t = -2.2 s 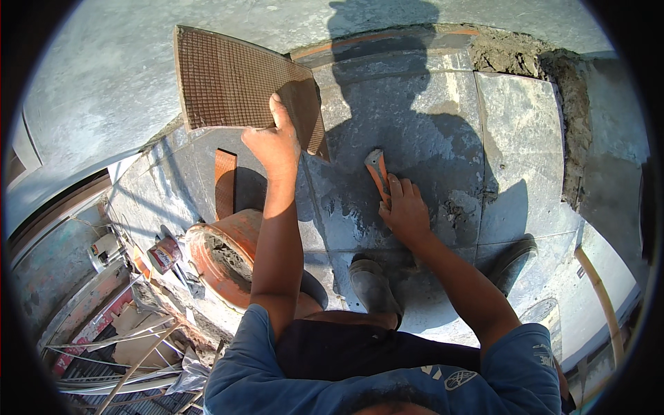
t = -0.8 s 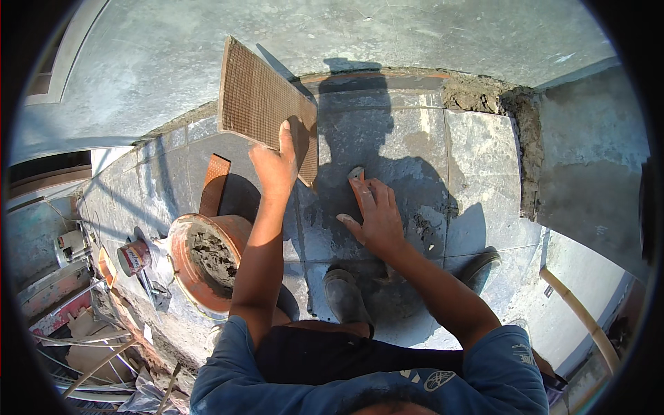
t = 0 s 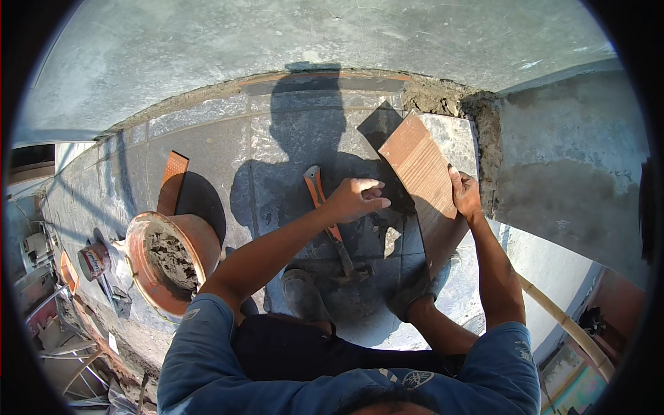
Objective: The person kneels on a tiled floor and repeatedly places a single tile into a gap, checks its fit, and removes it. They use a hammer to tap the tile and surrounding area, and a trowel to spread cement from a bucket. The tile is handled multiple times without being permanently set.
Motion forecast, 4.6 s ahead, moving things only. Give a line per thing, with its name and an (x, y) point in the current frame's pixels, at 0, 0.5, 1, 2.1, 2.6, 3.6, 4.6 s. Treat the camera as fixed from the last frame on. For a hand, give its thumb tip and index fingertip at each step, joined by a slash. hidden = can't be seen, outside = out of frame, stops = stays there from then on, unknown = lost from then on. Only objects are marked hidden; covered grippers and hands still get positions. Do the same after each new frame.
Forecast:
large brown ceramic tile: (427, 187) (436, 170) (441, 173) stops
orange-handled claw hammer: (331, 224) (331, 224) (331, 224) (321, 213) (331, 212) (381, 162) (387, 152)
left hand: (386, 198)/(376, 181) (306, 96)/(259, 98) (317, 87)/(258, 93) unknown
right hand: (451, 169)/(448, 182) (459, 155)/(464, 158) (461, 160)/(466, 163) (333, 234)/(327, 236) (349, 265)/(337, 241) (405, 241)/(400, 231) (396, 236)/(392, 217)

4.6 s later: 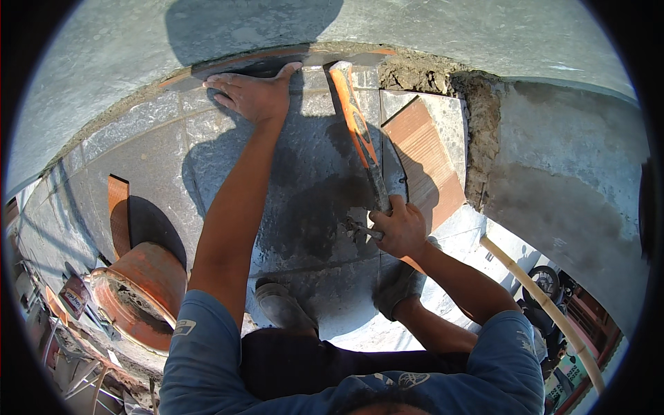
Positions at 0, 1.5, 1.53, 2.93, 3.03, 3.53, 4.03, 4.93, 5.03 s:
orange-handled claw hammer: (365, 154) (305, 152) (299, 156) (307, 221) stops
right hand: (376, 240)/(371, 221) (343, 236)/(335, 226) (342, 238)/(333, 229) (337, 284)/(323, 266) (358, 280)/(344, 261) (443, 259)/(449, 232) (437, 233)/(444, 213) (447, 205)/(453, 185) (444, 192)/(453, 172)

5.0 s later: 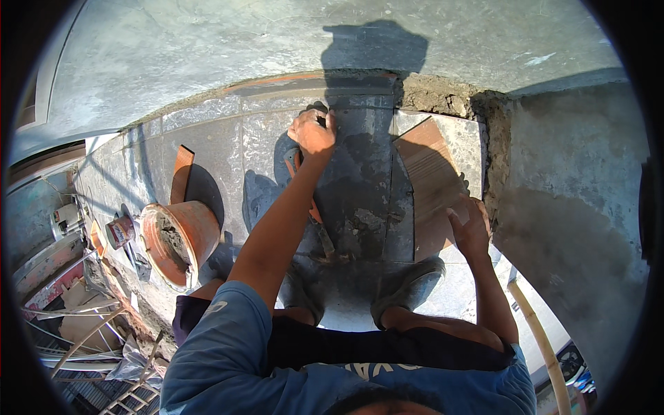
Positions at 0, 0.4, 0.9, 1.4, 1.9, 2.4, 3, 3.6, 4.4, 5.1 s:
large brown ceramic tile: (435, 187) (435, 187) (435, 187) (435, 187) (435, 187) (435, 187) (431, 191) (373, 159) (330, 89) (332, 91)
left hand: (330, 116)/(319, 116) (321, 104)/(294, 86) (379, 101)/(337, 77) (451, 112)/(423, 86) (441, 129)/(422, 118) (292, 143)/(279, 132) (387, 192)/(372, 173) (383, 191)/(374, 163) (345, 102)/(337, 94) (355, 105)/(346, 97)
right hand: (452, 212)/(464, 195) (443, 214)/(455, 193) (448, 233)/(460, 215) (455, 239)/(468, 222) (453, 239)/(464, 221) (449, 224)/(468, 203) (446, 186)/(464, 182) (404, 161)/(409, 153) (419, 164)/(430, 150) (390, 167)/(402, 149)

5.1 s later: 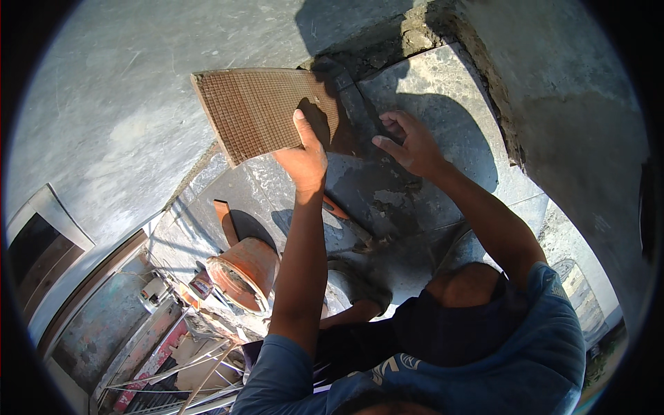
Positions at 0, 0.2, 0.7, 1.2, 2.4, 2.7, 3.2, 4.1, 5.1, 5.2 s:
large brown ceramic tile: (275, 112) (279, 112) (274, 114) (270, 119) (272, 122) (277, 113) (275, 111) (275, 109) (253, 151) (234, 166)
left hand: (299, 112)/(290, 108) (302, 109)/(297, 108) (306, 105)/(299, 111) (306, 110)/(299, 116) (308, 109)/(289, 113) (308, 107)/(300, 112) (306, 108)/(302, 110) (307, 107)/(306, 114) (269, 153)/(265, 152) (246, 167)/(243, 165)
right hand: (374, 144)/(383, 116) (354, 166)/(365, 121) (359, 142)/(354, 108) (358, 144)/(352, 109) (358, 145)/(352, 108) (360, 143)/(353, 108) (357, 144)/(350, 108) (356, 142)/(351, 108) (339, 185)/(343, 140) (348, 189)/(352, 147)

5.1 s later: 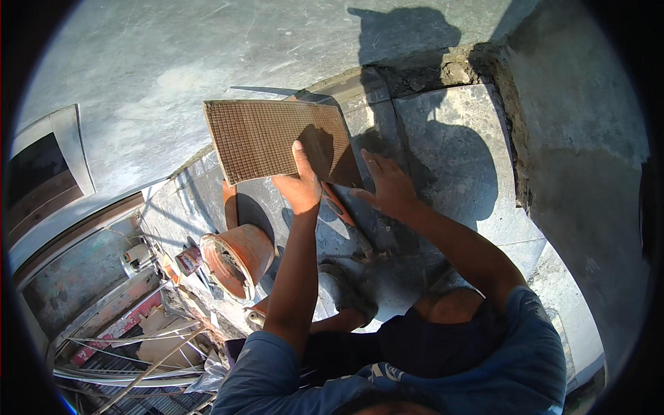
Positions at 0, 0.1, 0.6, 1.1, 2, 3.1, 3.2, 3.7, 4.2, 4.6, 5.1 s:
large brown ceramic tile: (282, 140) (259, 150) (240, 152) (239, 148) (479, 177) (460, 160) (449, 166) (447, 157) stops
orange-handled claw hammer: (345, 217) (345, 217) (345, 217) (345, 217) (345, 217) (345, 217) (345, 217) (341, 210) (343, 183) (313, 171) (290, 165)
left hand: (298, 145)/(293, 144) (271, 154)/(268, 152) (247, 150)/(248, 157) (248, 150)/(249, 159) (345, 204)/(334, 204) (284, 173)/(275, 169) (290, 156)/(282, 152) (311, 127)/(293, 116) (303, 129)/(285, 118) (291, 91)/(308, 92) (299, 93)/(302, 91)
right hand: (355, 192)/(368, 151) (363, 198)/(375, 159) (374, 187)/(385, 154) (377, 185)/(386, 154) (508, 175)/(517, 186) (486, 166)/(502, 157) (460, 182)/(471, 160) (385, 273)/(374, 245) (422, 250)/(416, 232) (390, 222)/(382, 207) (362, 223)/(357, 207)

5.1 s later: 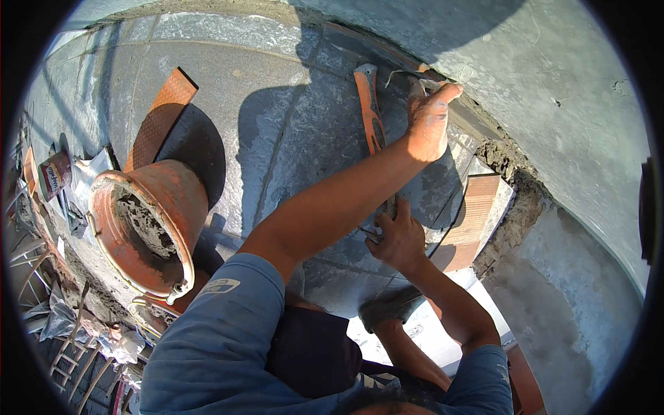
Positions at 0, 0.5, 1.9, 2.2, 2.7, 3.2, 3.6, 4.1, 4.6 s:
orange-handled claw hammer: (377, 145) (368, 137) (346, 128) (346, 128) (349, 130) (415, 189) (427, 181) (426, 190) (450, 195)
left hand: (458, 89)/(436, 73) (460, 88)/(438, 73) (461, 85)/(439, 72) (460, 85)/(439, 71) (460, 83)/(438, 70) (388, 52)/(395, 69) (410, 84)/(399, 80) (421, 90)/(392, 80) (414, 87)/(382, 74)
right hand: (372, 238)/(380, 222) (365, 227)/(367, 206) (340, 217)/(347, 204) (341, 216)/(348, 197) (342, 217)/(351, 197) (383, 265)/(393, 248) (399, 252)/(408, 237) (396, 268)/(408, 253) (414, 263)/(424, 251)

